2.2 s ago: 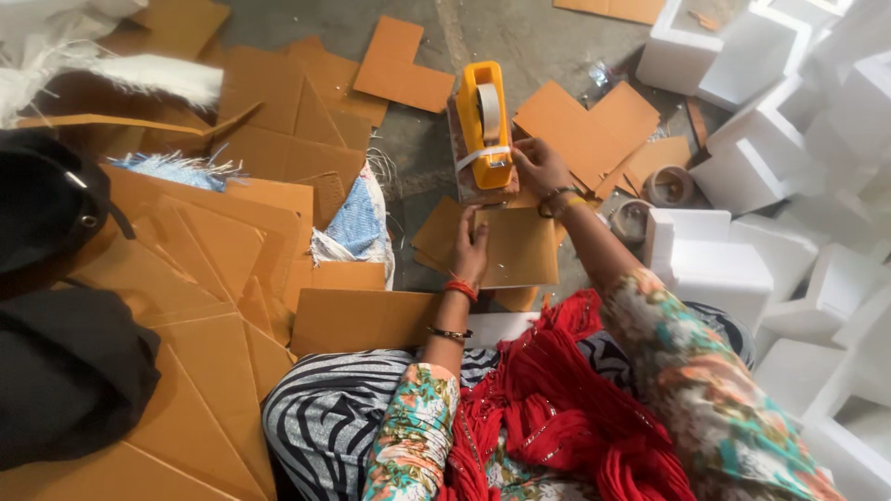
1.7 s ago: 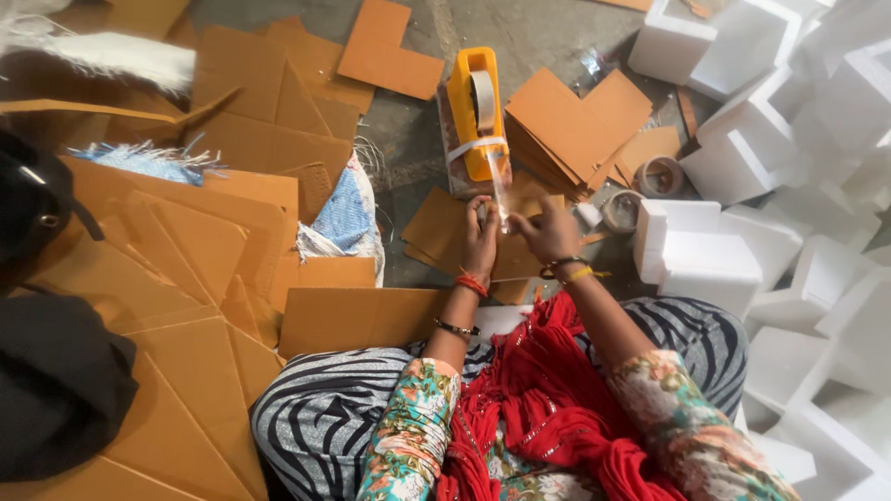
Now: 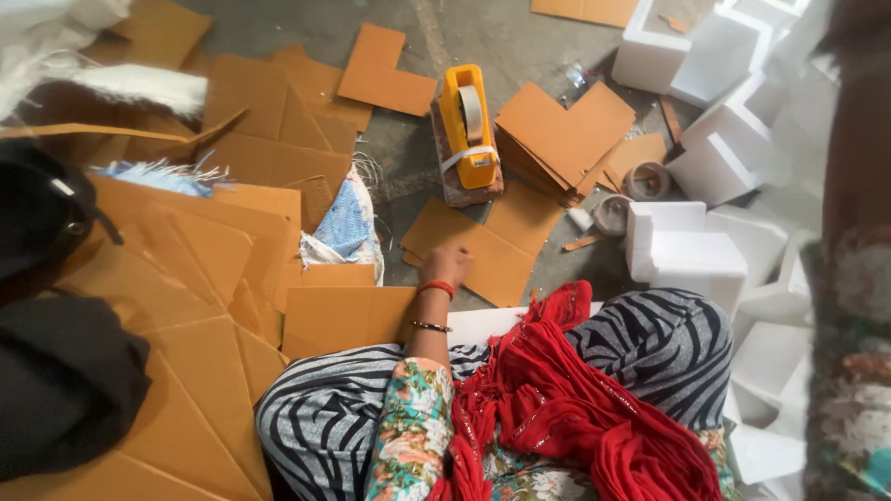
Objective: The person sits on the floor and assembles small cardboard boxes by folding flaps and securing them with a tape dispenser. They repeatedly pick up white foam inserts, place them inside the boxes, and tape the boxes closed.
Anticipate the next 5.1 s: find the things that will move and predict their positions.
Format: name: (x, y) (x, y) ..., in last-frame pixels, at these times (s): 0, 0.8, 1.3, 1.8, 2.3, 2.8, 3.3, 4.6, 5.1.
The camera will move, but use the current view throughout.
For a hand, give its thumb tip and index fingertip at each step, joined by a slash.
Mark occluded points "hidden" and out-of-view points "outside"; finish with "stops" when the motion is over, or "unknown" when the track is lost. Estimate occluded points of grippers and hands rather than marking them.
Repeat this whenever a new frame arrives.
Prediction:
white foam corner insert: (682, 253) (652, 177) (571, 175) (544, 225) (521, 253) (513, 259) (512, 247) (502, 228) (523, 240)
white foam corner insert: hidden (595, 245) (558, 251) (596, 236) (663, 227) stops
L-shaped brown cardboard piece: (565, 132) (565, 132) (565, 132) (565, 132) (565, 132) (565, 132) (578, 107) (569, 210) (537, 251)
L-shaped brown cardboard piece: (487, 248) (487, 260) (484, 266) (478, 257) (468, 247) (446, 233) stops
left hand: (466, 256)/(463, 250) (449, 245)/(422, 226) (445, 245)/(426, 236) (435, 236)/(424, 224) (438, 236)/(425, 222) (511, 254)/(487, 219) (490, 251)/(481, 208) (489, 229)/(490, 212) (502, 230)/(496, 209)
right hand: (707, 43)/(726, 5) (678, 168)/(698, 164) (631, 205)/(651, 175) (590, 220)/(605, 194) (559, 245)/(563, 217) (529, 253)/(536, 229) (570, 190)/(566, 141) (539, 317)/(509, 278) (518, 288)/(499, 274)

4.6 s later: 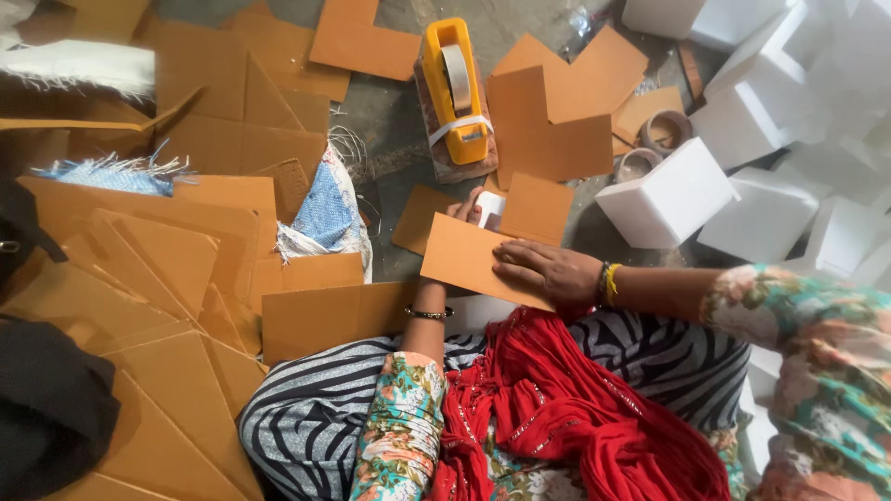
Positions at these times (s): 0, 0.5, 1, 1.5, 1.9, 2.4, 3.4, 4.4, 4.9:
white foam corner insert: (489, 210) (512, 221) (513, 214) (503, 237) (466, 215) (463, 214) (471, 207) (448, 173) (466, 197)
L-shaped brown cardboard piece: (501, 248) (514, 249) (529, 263) (514, 307) (453, 282) (381, 278) (425, 260) (390, 251) (352, 294)
L-shaped brown cardboard piece: (420, 218) (420, 218) (420, 218) (524, 196) (484, 226) (456, 205) (467, 197) hidden hidden
L-shaped brown cardboard piece: (543, 136) (543, 136) (545, 137) outside stops
left hand: (477, 211)/(477, 192) (491, 210)/(484, 188) (486, 223)/(483, 185) (471, 255)/(471, 206) (468, 228)/(427, 190) (465, 213)/(452, 201) (450, 227)/(458, 195) (410, 206)/(410, 186) (459, 208)/(463, 183)
right hand: (530, 304)/(496, 266) (511, 269)/(491, 256) (561, 194)/(562, 197) (543, 163)/(558, 168) (481, 223)/(472, 200) (472, 131)/(481, 136) (474, 184)/(461, 171) (504, 198)/(510, 166) (490, 170)/(482, 164)

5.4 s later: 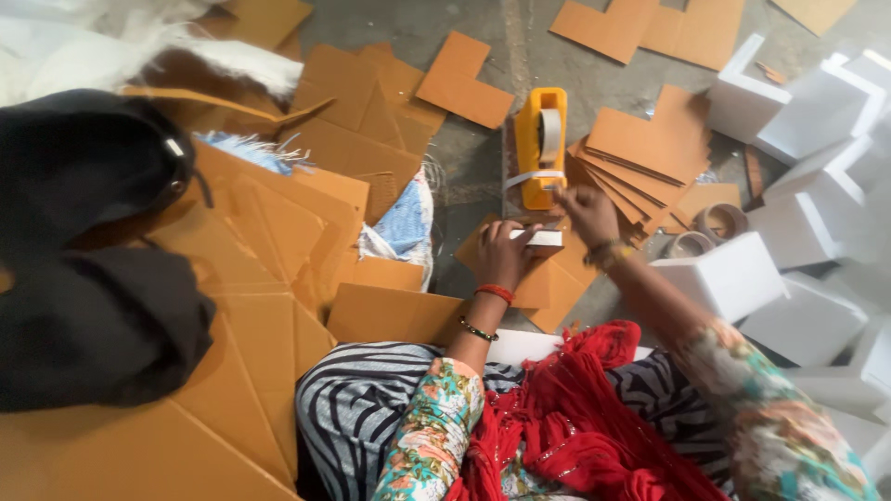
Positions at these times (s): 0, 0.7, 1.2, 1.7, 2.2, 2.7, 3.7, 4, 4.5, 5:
white foam corner insert: (536, 239) (548, 241) (560, 260) (534, 243) (548, 239) (548, 237) (572, 258) (605, 244) (520, 255) (534, 245)
L-shaped brown cardboard piece: (532, 278) (548, 280) (559, 291) (534, 279) (538, 279) (545, 278) (558, 277) (604, 282) hidden hidden
L-shaped brown cardboard piece: hidden hidden (564, 245) hidden hidden hidden (555, 232) (587, 219) (558, 272) (568, 266)
left hand: (531, 248)/(540, 228) (535, 252)/(545, 226) (537, 262)/(560, 244) (529, 237)/(523, 215) (542, 240)/(543, 226) (550, 253)/(548, 226) (555, 254)/(582, 247) (557, 261)/(552, 237) (517, 233)/(482, 211) (539, 244)/(531, 226)
right hand: (559, 198)/(564, 213) (554, 207)/(545, 206) (582, 234)/(572, 239) (558, 251)/(556, 232) (559, 169)/(558, 183) (558, 254)/(572, 237) (585, 237)/(591, 224) (656, 218)/(627, 207) (585, 240)/(576, 234) (557, 159)/(562, 164)

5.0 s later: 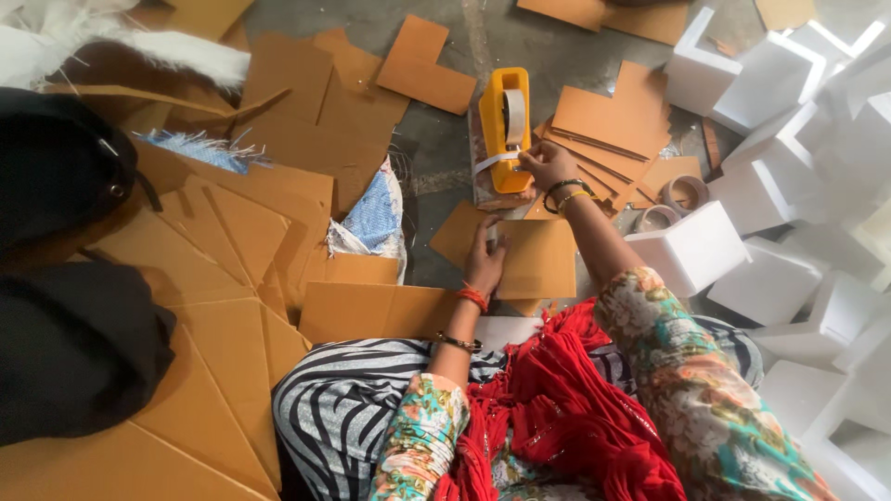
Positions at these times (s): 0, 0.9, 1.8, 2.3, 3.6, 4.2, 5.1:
white foam corner insert: (501, 239) (507, 238) (629, 273) hidden hidden hidden hidden
white foam corner insert: (689, 248) (689, 248) (689, 248) (679, 253) (528, 271) (534, 268) (532, 256)
L-shaped brown cardboard piece: (536, 259) (541, 266) (629, 276) hidden hidden hidden hidden
L-shaped brown cardboard piece: (459, 237) (459, 237) (459, 237) (514, 258) (493, 245) (558, 217) (558, 217)
left hand: (506, 238)/(498, 220) (531, 252)/(516, 223) (507, 256)/(505, 220) (480, 251)/(460, 227) (475, 262)/(457, 215) (520, 269)/(513, 234) (507, 259)/(503, 224)
right hand: (521, 151)/(526, 155) (514, 197)/(519, 198) (604, 206)/(609, 195) (681, 230)/(686, 193) (548, 263)/(558, 239) (544, 261)/(543, 217) (597, 177)/(596, 128)

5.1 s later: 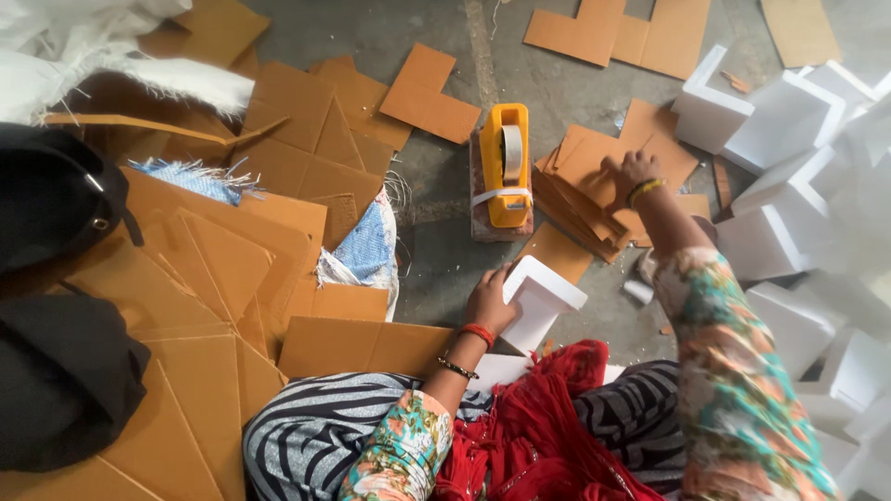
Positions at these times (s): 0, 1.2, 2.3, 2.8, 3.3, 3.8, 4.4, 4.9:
white foam corner insert: (537, 301) (534, 282) (564, 305) (525, 294) (509, 274) (508, 268) (517, 275) (530, 302)
L-shaped brown cardboard piece: (626, 153) (545, 336) (552, 340) (523, 334) (511, 321) (515, 316) (523, 321) (529, 334)
L-shaped brown cardboard piece: (554, 255) (554, 255) (554, 255) (532, 294) hidden hidden hidden (525, 272)
left hand: (511, 300)/(508, 264) (517, 287)/(523, 271) (521, 303)/(537, 261) (490, 300)/(492, 257) (507, 277)/(499, 257) (513, 276)/(502, 255) (490, 288)/(507, 258) (493, 301)/(517, 281)
right hand: (606, 217)/(606, 167) (558, 371)/(531, 334) (619, 275)/(624, 276) (542, 305)/(545, 282) (539, 207)/(535, 208) (527, 281)/(536, 296) (525, 231)/(525, 231) (547, 257)/(543, 252)

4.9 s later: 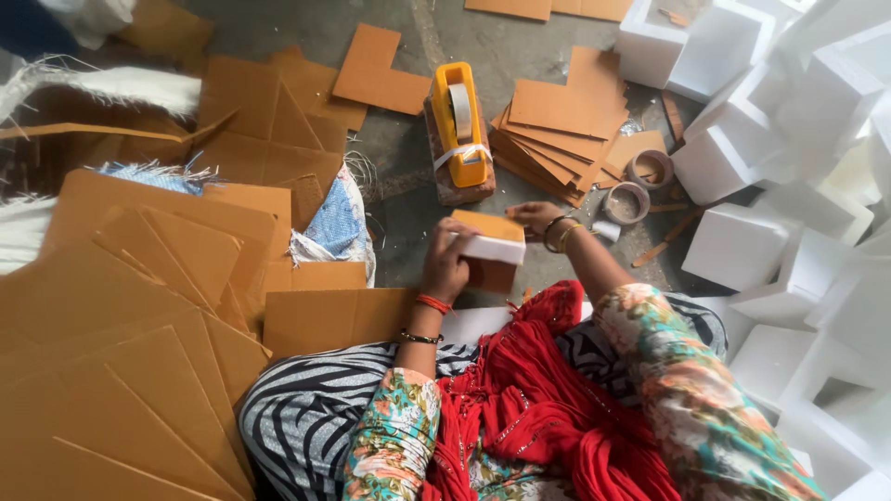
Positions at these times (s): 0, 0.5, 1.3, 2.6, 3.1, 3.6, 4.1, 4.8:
white foam corner insert: (490, 248) (467, 216) (476, 212) (459, 187) (470, 213) (461, 212) (470, 214) (489, 233)
L-shaped brown cardboard piece: (490, 276) (484, 245) (477, 252) (469, 223) (464, 256) (468, 254) (473, 254) (490, 264)
L-shaped brown cardboard piece: (490, 227) (471, 191) hidden hidden hidden hidden hidden (484, 215)
left hand: (456, 253)/(475, 230) (424, 215)/(425, 210) (472, 217)/(469, 196) (431, 216)/(425, 197) (461, 218)/(458, 203) (461, 214)/(459, 202) (456, 228)/(461, 202) (470, 238)/(482, 215)
right hand: (509, 209)/(506, 206) (501, 213)/(499, 189) (497, 210)/(500, 228) (506, 212)/(501, 206) (483, 178)/(482, 177) (492, 208)/(495, 223) (477, 218)/(478, 196) (517, 196)/(506, 199)

